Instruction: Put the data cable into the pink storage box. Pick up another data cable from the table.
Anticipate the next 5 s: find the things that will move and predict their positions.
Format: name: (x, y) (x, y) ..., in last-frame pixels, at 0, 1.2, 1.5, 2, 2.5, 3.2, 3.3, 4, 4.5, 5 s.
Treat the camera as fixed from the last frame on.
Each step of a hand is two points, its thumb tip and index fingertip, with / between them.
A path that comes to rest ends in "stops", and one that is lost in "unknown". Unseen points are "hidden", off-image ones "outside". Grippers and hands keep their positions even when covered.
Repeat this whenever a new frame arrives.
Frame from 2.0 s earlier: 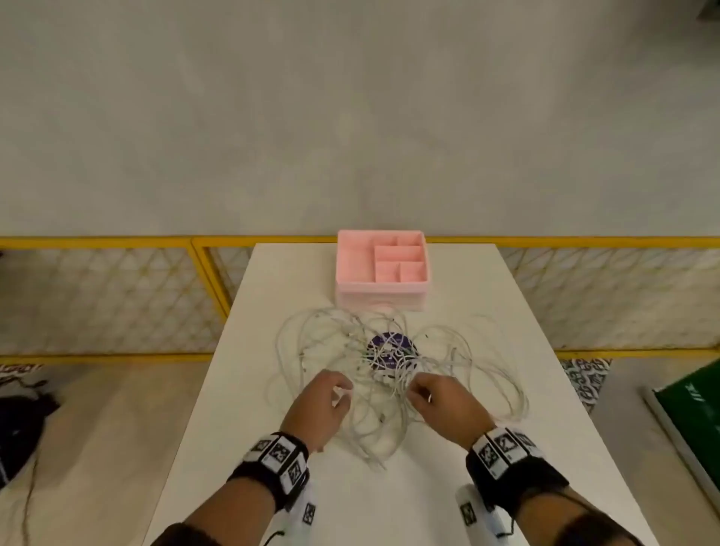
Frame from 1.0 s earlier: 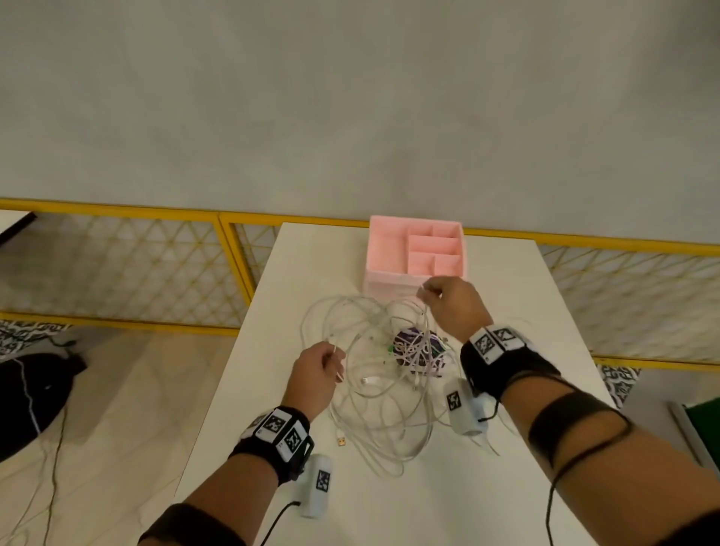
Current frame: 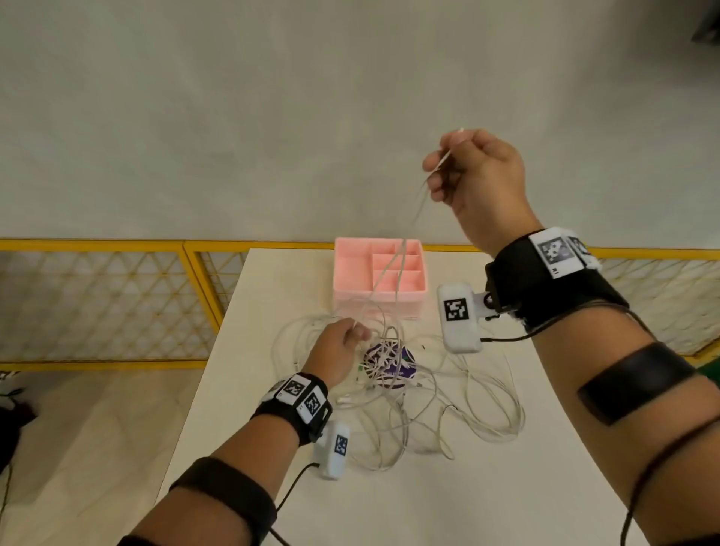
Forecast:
bunch of white data cables: (391, 383) (398, 377) (391, 374) (367, 374) (366, 379) (371, 377) (374, 380) (396, 384) (389, 397) (368, 392)
left hand: (356, 329)/(367, 341) (401, 307)/(405, 310) (372, 280)/(388, 294) (332, 266)/(350, 279) (354, 389)/(364, 392) (322, 307)/(334, 311) (310, 297)/(324, 305) (292, 322)/(305, 333) (327, 384)/(336, 392) (322, 382)/(335, 389)
right hand: (454, 141)/(447, 148) (412, 214)/(407, 221) (411, 286)/(406, 290) (406, 284)/(377, 303) (395, 333)/(396, 325) (383, 378)/(383, 393) (399, 378)/(399, 397) (499, 313)/(500, 315) (533, 448)/(511, 442) (353, 436)/(351, 451)

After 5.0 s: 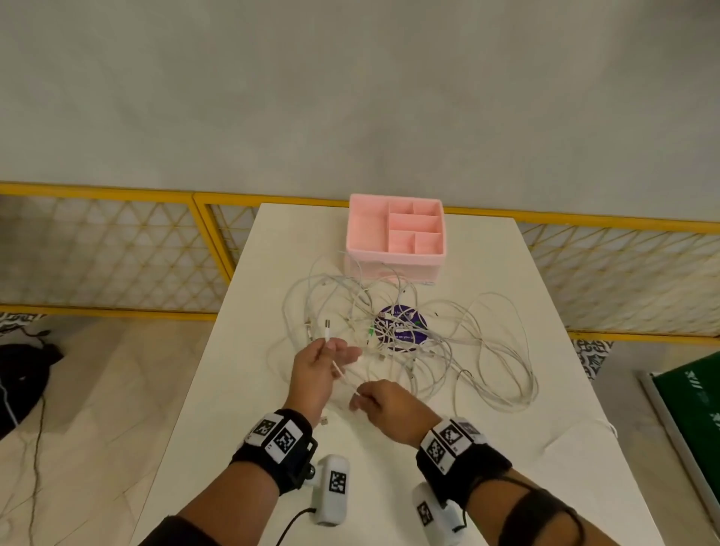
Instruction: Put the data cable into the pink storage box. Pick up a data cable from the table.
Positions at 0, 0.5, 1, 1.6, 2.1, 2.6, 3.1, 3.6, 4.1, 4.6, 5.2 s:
bunch of white data cables: (377, 355) (371, 357) (359, 347) (375, 335) (378, 337) (380, 340) (375, 347) (368, 345) (365, 348) (367, 353) (375, 348)
left hand: (330, 342)/(343, 349) (319, 338)/(330, 345) (321, 338)/(333, 346) (341, 292)/(356, 292) (354, 296)/(369, 302) (363, 311)/(369, 324) (344, 321)/(357, 329) (343, 317)/(361, 320) (320, 315)/(337, 321) (290, 298)/(302, 309) (344, 300)/(350, 306)
right hand: (360, 397)/(357, 411) (403, 357)/(398, 370) (392, 318)/(396, 318) (394, 259)/(385, 261) (377, 318)/(376, 327) (399, 281)/(402, 291) (413, 289)/(414, 308) (352, 306)/(354, 315) (343, 340)/(341, 345) (424, 324)/(408, 319) (366, 349)/(362, 335)

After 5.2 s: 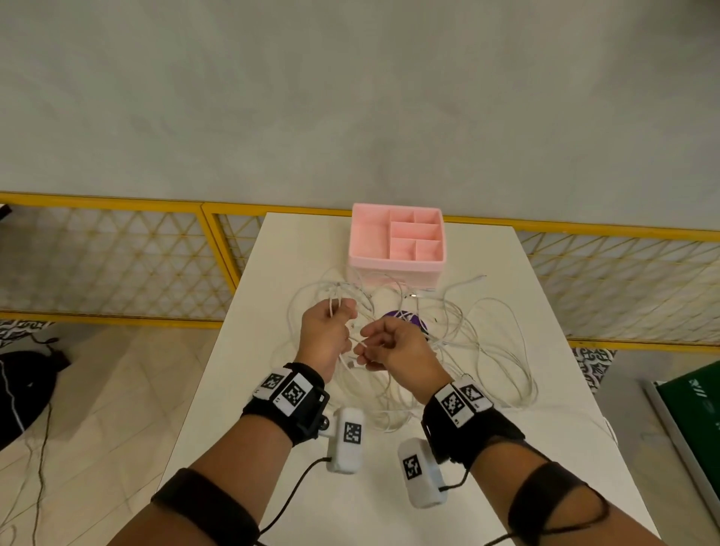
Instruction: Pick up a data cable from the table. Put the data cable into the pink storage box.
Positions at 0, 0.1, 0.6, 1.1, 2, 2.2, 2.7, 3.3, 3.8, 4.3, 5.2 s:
bunch of white data cables: (377, 349) (377, 350) (380, 344) (402, 353) (410, 354) (402, 362) (422, 361) (409, 372) (406, 371) (366, 362) (385, 353)
left hand: (347, 303)/(353, 309) (349, 305)/(348, 320) (369, 331)/(370, 335) (372, 339)/(375, 349) (373, 302)/(386, 312) (347, 314)/(360, 322) (343, 330)/(354, 335) (334, 352)/(348, 357) (346, 356)/(358, 362) (317, 360)/(330, 362) (349, 321)/(359, 321)
right hand: (368, 350)/(365, 337) (377, 342)/(375, 328) (402, 294)/(381, 302) (533, 300)/(524, 294) (383, 372)/(384, 382) (429, 382)/(431, 403) (573, 378)/(562, 378) (620, 449)/(594, 435) (546, 397)/(549, 388) (393, 366)/(381, 363) (419, 243)/(409, 238)

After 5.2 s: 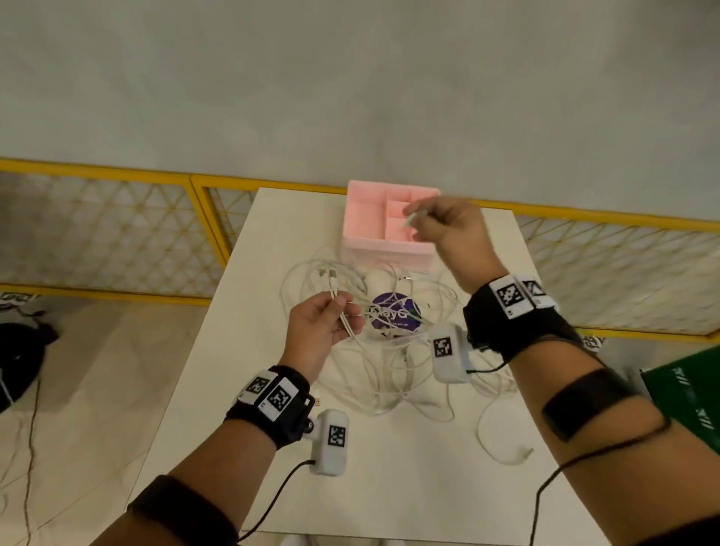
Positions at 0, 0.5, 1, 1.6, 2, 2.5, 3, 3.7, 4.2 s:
left hand: (340, 301)/(351, 302) (341, 302)/(355, 302) (352, 315)/(361, 325) (338, 327)/(348, 340) (327, 318)/(332, 331) (367, 314)/(343, 315) (355, 328)/(338, 325) (347, 345)/(323, 347) (364, 310)/(355, 310)
right hand: (416, 222)/(405, 217) (350, 285)/(344, 279) (355, 294)/(337, 287) (384, 316)/(379, 320) (396, 267)/(382, 269) (367, 347)/(360, 346) (374, 300)/(355, 321) (398, 250)/(399, 242) (390, 317)/(384, 316)

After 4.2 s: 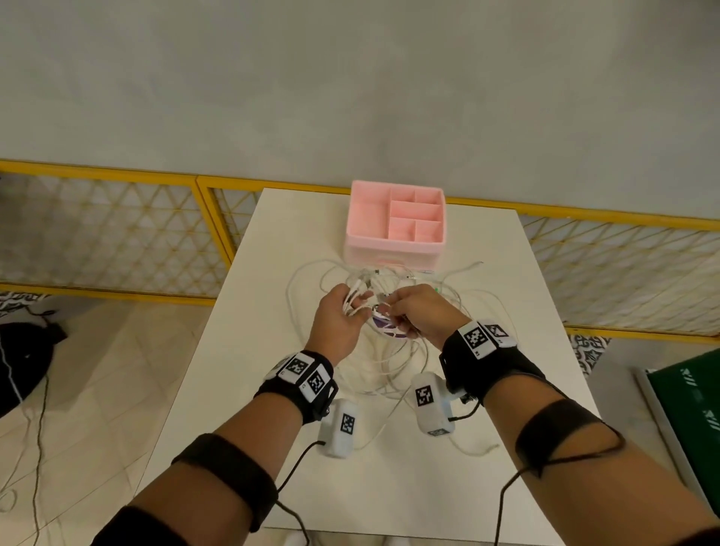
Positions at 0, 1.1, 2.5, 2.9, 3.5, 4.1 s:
bunch of white data cables: (382, 329) (396, 338) (415, 350) (420, 351) (400, 342) (395, 341)
left hand: (366, 309)/(357, 308) (365, 279)/(356, 294) (345, 304)/(340, 332) (376, 306)/(380, 320) (321, 301)/(328, 304) (320, 297)/(327, 299)
right hand: (392, 315)/(386, 314) (417, 292)/(409, 299) (644, 362)/(640, 375) (506, 303)/(501, 301) (401, 364)/(403, 381) (390, 372)/(394, 391)

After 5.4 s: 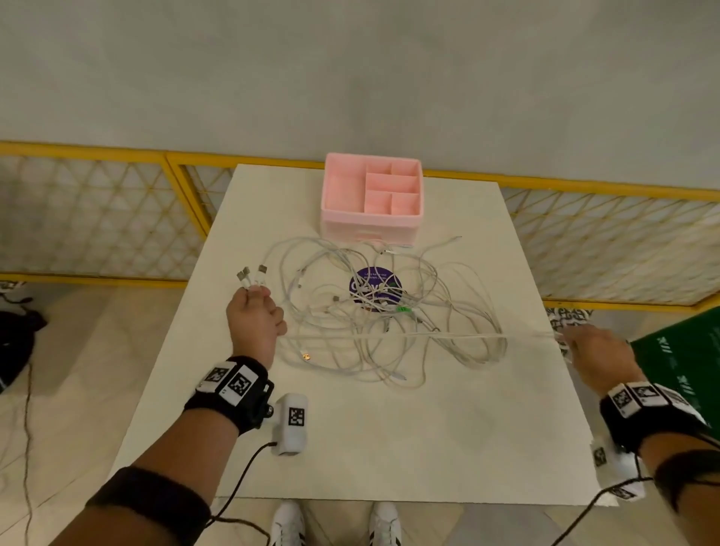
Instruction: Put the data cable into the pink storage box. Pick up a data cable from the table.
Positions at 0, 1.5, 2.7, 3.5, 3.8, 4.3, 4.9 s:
bunch of white data cables: (377, 324) (349, 311) (342, 315) (348, 312) (345, 309) (336, 307) (344, 315)
left hand: (257, 293)/(268, 298) (310, 274)/(311, 277) (351, 333)/(350, 335) (294, 269)/(310, 268) (310, 271)/(327, 272) (322, 279)/(341, 283) (335, 300)/(345, 298)
right hand: (572, 343)/(560, 342) (334, 331)/(330, 338) (371, 182)/(355, 178) (373, 343)/(368, 355) (361, 286)/(363, 294) (327, 276)/(331, 270) (319, 264)/(305, 277)

